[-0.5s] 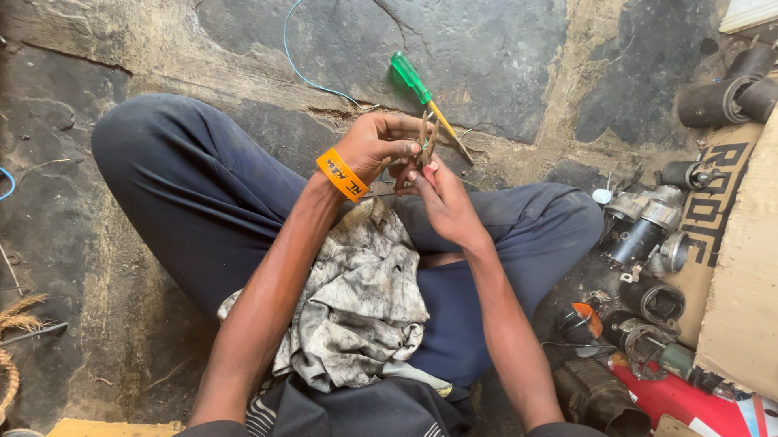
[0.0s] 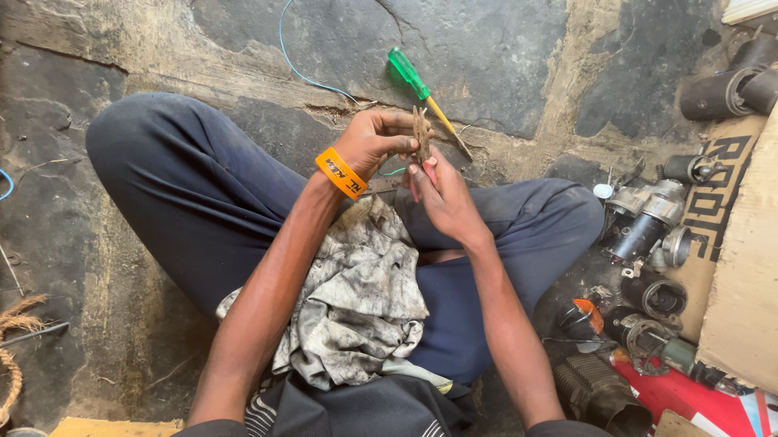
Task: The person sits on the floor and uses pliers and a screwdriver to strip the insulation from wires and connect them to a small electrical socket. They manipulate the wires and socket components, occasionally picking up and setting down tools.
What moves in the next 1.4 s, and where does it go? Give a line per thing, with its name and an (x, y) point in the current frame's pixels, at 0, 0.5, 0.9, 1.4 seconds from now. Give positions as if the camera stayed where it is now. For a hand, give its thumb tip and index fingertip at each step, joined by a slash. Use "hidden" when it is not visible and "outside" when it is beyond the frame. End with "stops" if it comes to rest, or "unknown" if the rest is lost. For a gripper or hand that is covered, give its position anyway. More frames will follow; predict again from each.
red-handled pliers: (423, 155) (435, 152) (433, 149) (425, 133)
small socket with wires: (407, 148) (409, 147) (411, 142) (405, 126)
left hand: (416, 145)/(427, 127) (415, 151)/(432, 123) (414, 145)/(433, 115) (422, 117)/(437, 88)
right hand: (411, 167)/(409, 164) (409, 165)/(411, 163) (423, 162)/(412, 160) (422, 145)/(410, 153)

